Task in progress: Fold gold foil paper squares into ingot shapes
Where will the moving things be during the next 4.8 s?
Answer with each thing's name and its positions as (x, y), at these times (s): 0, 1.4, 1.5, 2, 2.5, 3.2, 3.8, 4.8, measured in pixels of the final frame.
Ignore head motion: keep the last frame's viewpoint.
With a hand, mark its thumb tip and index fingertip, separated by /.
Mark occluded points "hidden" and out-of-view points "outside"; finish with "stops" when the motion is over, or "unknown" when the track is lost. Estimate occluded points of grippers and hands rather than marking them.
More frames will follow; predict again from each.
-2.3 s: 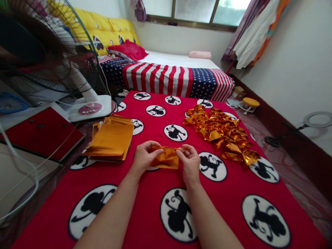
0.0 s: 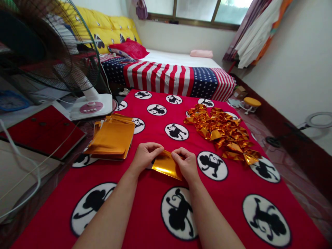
gold foil paper sheet: (167, 165) (167, 166) (165, 165) (164, 163) (164, 159) (165, 159) (166, 158) (166, 155)
left hand: (165, 149)/(164, 150) (166, 159)/(168, 159) (166, 158)/(166, 158) (167, 156)/(165, 158) (166, 154)/(165, 153) (164, 148)/(165, 154) (161, 145)/(165, 148) (162, 146)/(162, 145)
right hand: (173, 153)/(172, 157) (170, 155)/(169, 158) (169, 156)/(169, 156) (170, 155)/(173, 151) (171, 154)/(176, 148) (174, 152)/(180, 149) (175, 152)/(181, 148) (179, 148)/(178, 153)

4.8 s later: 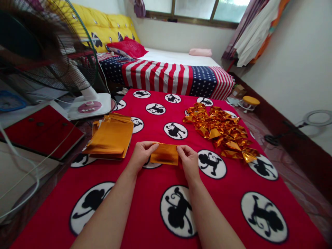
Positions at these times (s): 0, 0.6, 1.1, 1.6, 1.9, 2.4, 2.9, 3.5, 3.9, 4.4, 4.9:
left hand: (161, 145)/(161, 145) (161, 145)/(161, 145) (162, 145)/(162, 145) (160, 144)/(161, 147) (159, 144)/(158, 149) (159, 146)/(159, 148) (157, 150)/(155, 154) (153, 150)/(157, 151) (164, 152)/(158, 151) (161, 151)/(158, 151) (162, 149)/(157, 151)
right hand: (178, 147)/(177, 152) (178, 147)/(179, 148) (178, 148)/(179, 148) (177, 148)/(180, 149) (177, 148)/(181, 150) (178, 149)/(180, 151) (178, 155)/(176, 155) (177, 153)/(172, 154) (173, 152)/(173, 154) (170, 153)/(173, 153) (177, 154)/(174, 154)

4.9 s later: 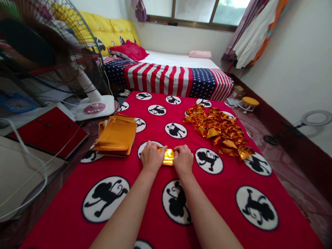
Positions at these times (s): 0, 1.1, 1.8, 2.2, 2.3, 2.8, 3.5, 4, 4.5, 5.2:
gold foil paper sheet: (167, 157) (165, 157) (167, 157) (165, 157) (166, 156) (168, 157) (177, 138) (163, 141) (167, 160) (169, 150)
left hand: (163, 147)/(159, 148) (158, 148)/(159, 149) (166, 149)/(159, 148) (154, 148)/(157, 148) (151, 147)/(154, 146) (155, 154)/(159, 145) (157, 147)/(157, 141) (158, 143)/(161, 143) (161, 154)/(163, 158) (161, 146)/(160, 146)
right hand: (177, 151)/(174, 151) (174, 150)/(176, 150) (176, 150)/(175, 151) (177, 151)/(175, 151) (179, 151)/(175, 151) (181, 157)/(175, 149) (181, 146)/(181, 146) (172, 150)/(171, 147) (177, 146)/(174, 148) (178, 145)/(183, 148)

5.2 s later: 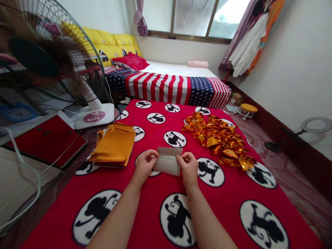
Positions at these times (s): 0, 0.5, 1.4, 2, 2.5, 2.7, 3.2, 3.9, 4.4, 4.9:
gold foil paper sheet: (168, 160) (166, 157) (165, 160) (166, 161) (167, 154) stops
right hand: (178, 155)/(183, 159) (177, 158)/(176, 156) (180, 160)/(176, 154) (175, 162)/(175, 156) (173, 161)/(171, 161) (175, 159)/(171, 160) (173, 160)/(175, 160) (173, 160)/(180, 152) (175, 158)/(176, 156) (175, 158)/(176, 160)

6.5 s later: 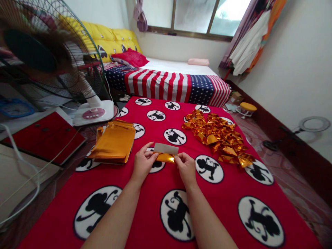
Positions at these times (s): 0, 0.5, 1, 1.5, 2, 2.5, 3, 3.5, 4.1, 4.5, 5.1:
left hand: (159, 153)/(153, 143) (159, 154)/(153, 143) (159, 153)/(153, 143) (159, 153)/(153, 143) (158, 154)/(154, 144) (157, 155)/(158, 146) (159, 158)/(160, 150) (158, 158)/(159, 150) (159, 157)/(162, 158) (160, 157)/(161, 158) (161, 160)/(161, 158)
right hand: (176, 157)/(176, 161) (175, 157)/(176, 161) (175, 156)/(176, 160) (175, 157)/(176, 161) (176, 157)/(176, 162) (176, 160)/(175, 163) (177, 161)/(177, 163) (178, 161)/(177, 164) (178, 162)/(174, 162) (173, 161)/(174, 162) (173, 163)/(174, 162)

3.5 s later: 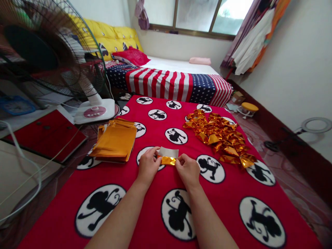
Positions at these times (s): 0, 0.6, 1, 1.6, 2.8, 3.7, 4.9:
left hand: (160, 157)/(160, 149) (160, 157)/(163, 158) (162, 156)/(162, 157) (163, 159)/(162, 157) (168, 162)/(162, 157) (161, 161)/(162, 157) (161, 162)/(162, 157)

